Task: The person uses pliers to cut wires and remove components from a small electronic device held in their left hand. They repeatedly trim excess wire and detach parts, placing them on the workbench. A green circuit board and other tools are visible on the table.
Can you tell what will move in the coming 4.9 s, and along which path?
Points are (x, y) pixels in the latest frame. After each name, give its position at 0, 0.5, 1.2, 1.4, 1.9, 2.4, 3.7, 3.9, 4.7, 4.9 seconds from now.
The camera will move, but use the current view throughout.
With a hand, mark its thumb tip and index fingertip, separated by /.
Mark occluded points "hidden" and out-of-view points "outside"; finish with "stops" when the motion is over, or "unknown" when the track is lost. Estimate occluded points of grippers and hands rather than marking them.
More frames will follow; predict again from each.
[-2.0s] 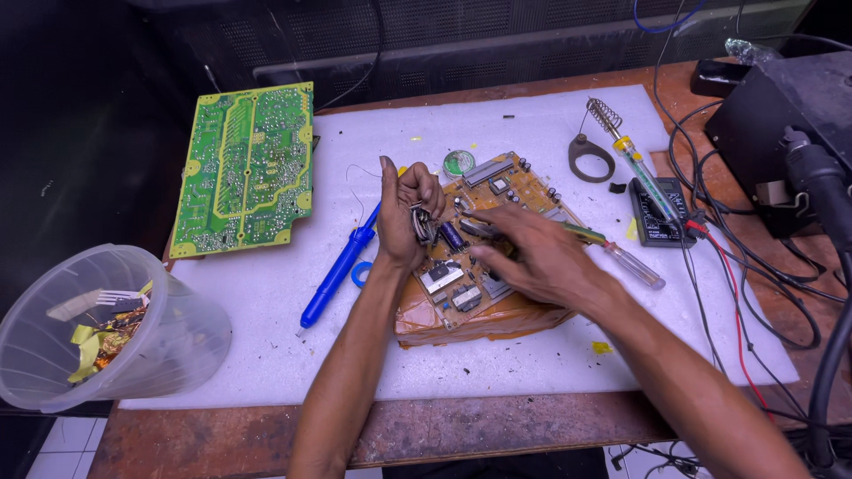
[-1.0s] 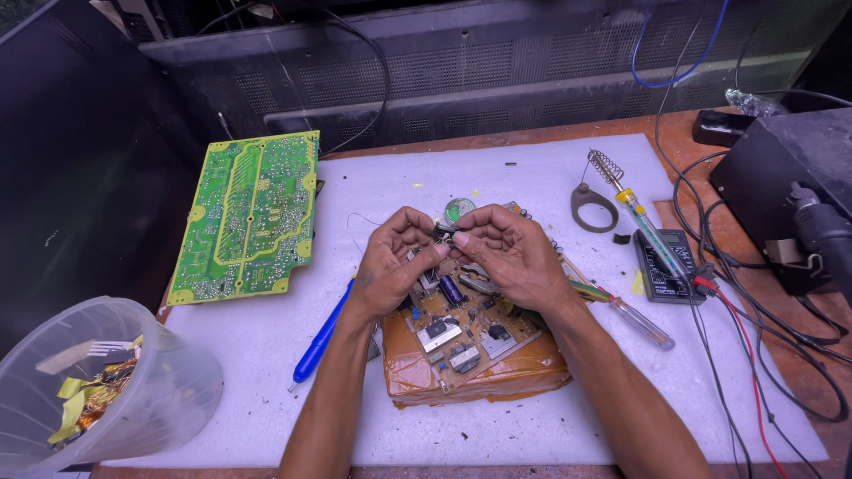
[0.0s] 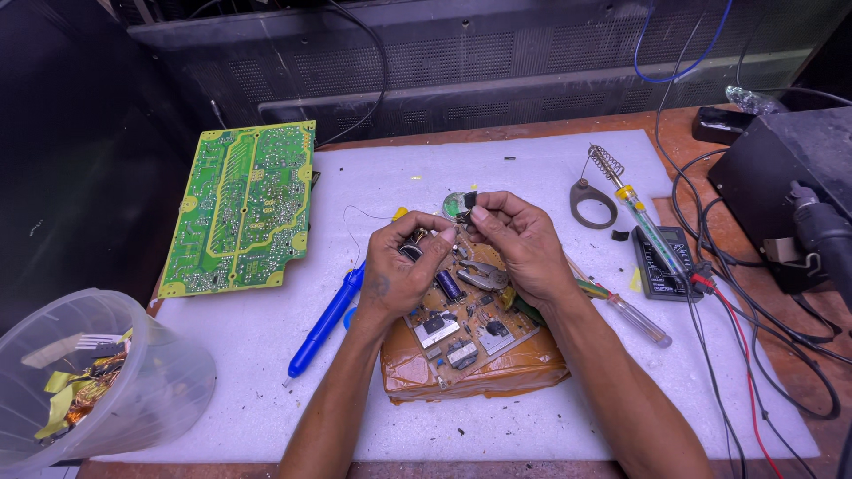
small wire-wound transformer with white band: (418, 247) (413, 244) (392, 237) (400, 255) (411, 265) (421, 274) (463, 237) (463, 240) (463, 230) (463, 238)
small black ferrite core piece: (470, 201) (469, 212) (471, 216) (465, 229) (457, 246) (432, 326) stops
left hand: (452, 233)/(453, 232) (440, 222)/(440, 219) (420, 212)/(426, 212) (366, 200)/(415, 196) (358, 208)/(429, 200) (378, 237)/(409, 187) (456, 253)/(449, 217) (444, 251)/(447, 224) (430, 231)/(439, 215) (435, 242)/(439, 214)
right hand: (477, 213)/(472, 207) (464, 226)/(460, 213) (467, 235)/(459, 220) (465, 251)/(458, 222) (448, 257)/(436, 223) (441, 258)/(430, 247) (478, 249)/(472, 209) (478, 243)/(476, 204) (457, 248)/(458, 218) (466, 247)/(459, 228)

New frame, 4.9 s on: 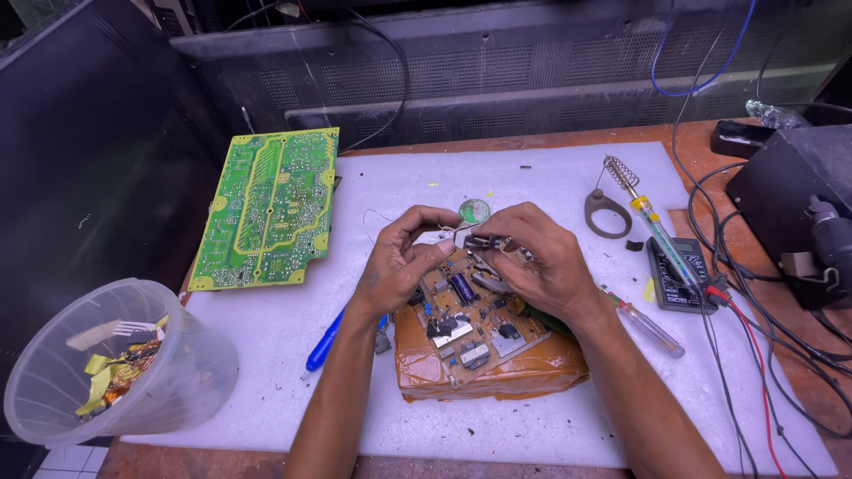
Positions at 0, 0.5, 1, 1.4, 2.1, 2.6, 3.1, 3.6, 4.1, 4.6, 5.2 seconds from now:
pliers with green and yellow handles: (514, 295) (514, 295) (514, 295) (514, 295) (514, 295) (514, 295) (522, 295) (527, 282) (537, 290) (532, 285) (532, 285)
small wire-wound transformer with white band: (479, 241) (451, 226) (439, 249) (431, 257) (442, 258) (444, 261) (425, 241) (439, 268) (448, 263) (457, 258) (459, 255)
left hand: (452, 243)/(456, 217) (443, 240)/(431, 191) (453, 257)/(447, 227) (452, 254)/(451, 247) (466, 251)/(465, 248) (464, 252)/(462, 247) (448, 229)/(452, 225) (460, 257)/(464, 255) (467, 254)/(469, 247) (471, 258)/(470, 248) (483, 257)/(473, 244)
right hand: (482, 249)/(476, 231) (467, 266)/(471, 233) (474, 245)/(464, 229) (463, 251)/(449, 240) (476, 248)/(465, 231) (475, 247)/(464, 237) (547, 328)/(568, 285) (541, 311)/(550, 299) (538, 340)/(559, 337) (547, 339)/(545, 318) (534, 333)/(532, 321)

